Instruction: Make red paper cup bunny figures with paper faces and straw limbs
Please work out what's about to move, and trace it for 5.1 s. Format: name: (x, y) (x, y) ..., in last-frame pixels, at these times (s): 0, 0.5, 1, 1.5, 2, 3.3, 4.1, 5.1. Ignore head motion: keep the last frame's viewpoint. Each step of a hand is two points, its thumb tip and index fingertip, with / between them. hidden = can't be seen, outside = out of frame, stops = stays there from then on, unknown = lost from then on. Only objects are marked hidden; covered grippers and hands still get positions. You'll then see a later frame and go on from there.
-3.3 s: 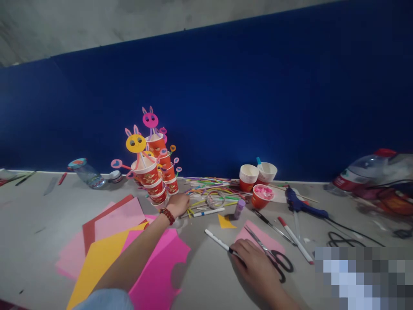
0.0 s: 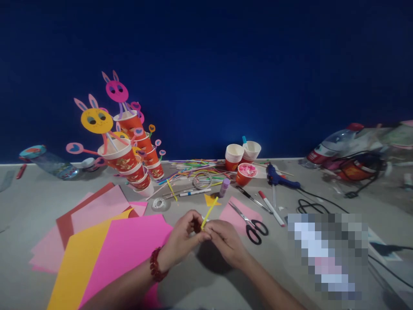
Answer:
yellow straw piece: (209, 214) (213, 222) (209, 215) (213, 213) (191, 231) (216, 215) (223, 223) (225, 232)
left hand: (211, 235)/(203, 228) (204, 237)/(205, 231) (202, 237)/(201, 242) (201, 236)/(201, 242) (204, 234)/(202, 241) (204, 227)/(203, 236) (200, 229)/(206, 229) (200, 230)/(205, 233)
right hand: (207, 229)/(211, 242) (205, 233)/(208, 245) (207, 233)/(215, 243) (206, 231)/(213, 238) (216, 218)/(225, 232) (206, 224)/(209, 223) (210, 226)/(211, 226) (210, 229)/(213, 231)

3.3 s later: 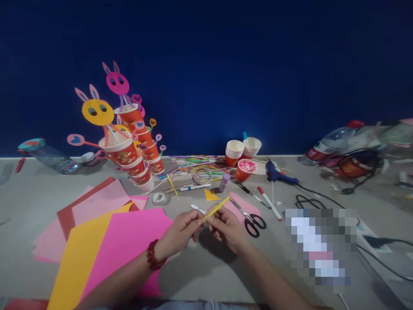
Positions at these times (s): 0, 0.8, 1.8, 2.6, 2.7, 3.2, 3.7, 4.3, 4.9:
yellow straw piece: (216, 208) (223, 215) (224, 224) (211, 211) (212, 211) (214, 213) (216, 214) (220, 221) (221, 225)
left hand: (204, 219)/(203, 229) (201, 221)/(206, 222) (201, 222)/(205, 225) (202, 221)/(206, 217) (203, 224)/(208, 215) (202, 221)/(206, 216) (204, 225)/(209, 221) (205, 223)/(207, 222) (205, 228)/(210, 224)
right hand: (207, 216)/(209, 216) (210, 218)/(211, 219) (210, 221)/(213, 223) (210, 213)/(208, 211) (210, 212)/(209, 211) (206, 215)/(205, 224) (208, 220)/(206, 224) (207, 221)/(209, 228) (207, 221)/(209, 228)

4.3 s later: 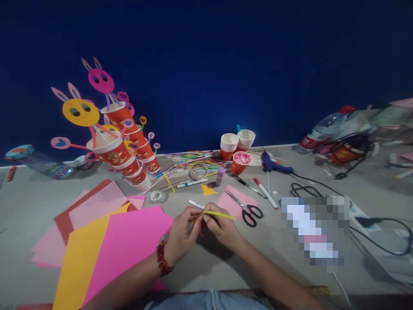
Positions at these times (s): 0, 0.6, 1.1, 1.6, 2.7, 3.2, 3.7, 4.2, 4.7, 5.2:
yellow straw piece: (217, 214) (218, 218) (218, 218) (211, 214) (210, 201) (205, 203) (209, 206) (207, 204) (199, 249) (186, 209)
left hand: (202, 217)/(204, 216) (202, 222)/(207, 218) (202, 218)/(204, 217) (199, 211)/(202, 208) (196, 217)/(202, 214) (195, 220)/(200, 221) (195, 221)/(199, 222) (194, 221)/(198, 226) (185, 231)/(188, 238) (187, 220)/(190, 227)
right hand: (204, 215)/(206, 222) (204, 215)/(207, 222) (204, 214)/(206, 222) (205, 214)/(209, 229) (206, 214)/(206, 214) (206, 218)/(207, 219) (204, 220)/(204, 221) (200, 218)/(202, 220) (213, 208)/(212, 213) (206, 216)/(207, 226)

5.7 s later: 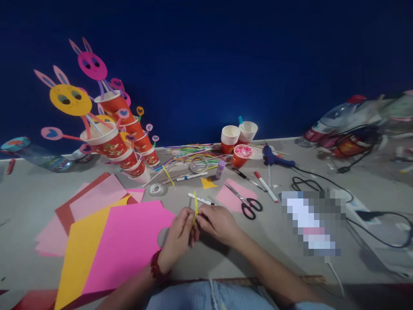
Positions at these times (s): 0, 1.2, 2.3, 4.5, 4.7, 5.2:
yellow straw piece: (196, 208) (186, 221) (184, 188) (173, 182) stops
magenta paper sheet: (127, 244) (127, 244) (127, 244) (127, 244) (130, 252) (142, 250)
left hand: (194, 213)/(197, 223) (174, 207)/(177, 207) (182, 187)/(185, 186) (87, 255)/(100, 242) (128, 242)/(137, 235) (167, 247)/(174, 220)
right hand: (197, 216)/(200, 219) (216, 218)/(214, 219) (250, 236)/(251, 241) (196, 182)/(188, 178) (194, 185)/(186, 180) (200, 218)/(198, 222)

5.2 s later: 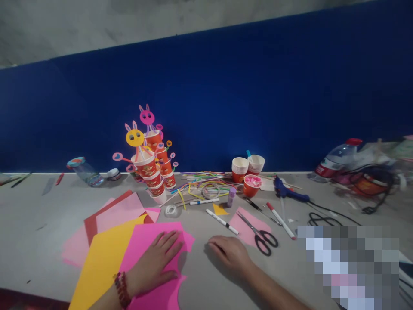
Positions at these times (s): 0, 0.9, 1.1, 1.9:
magenta paper sheet: (155, 267) (192, 268) stops
left hand: (176, 273)/(186, 242) (210, 262)/(215, 236) (213, 268)/(217, 237) (190, 238)/(190, 243)
right hand: (212, 243)/(209, 249) (216, 236)/(212, 233) (216, 236)/(212, 233) (217, 235)/(213, 237)

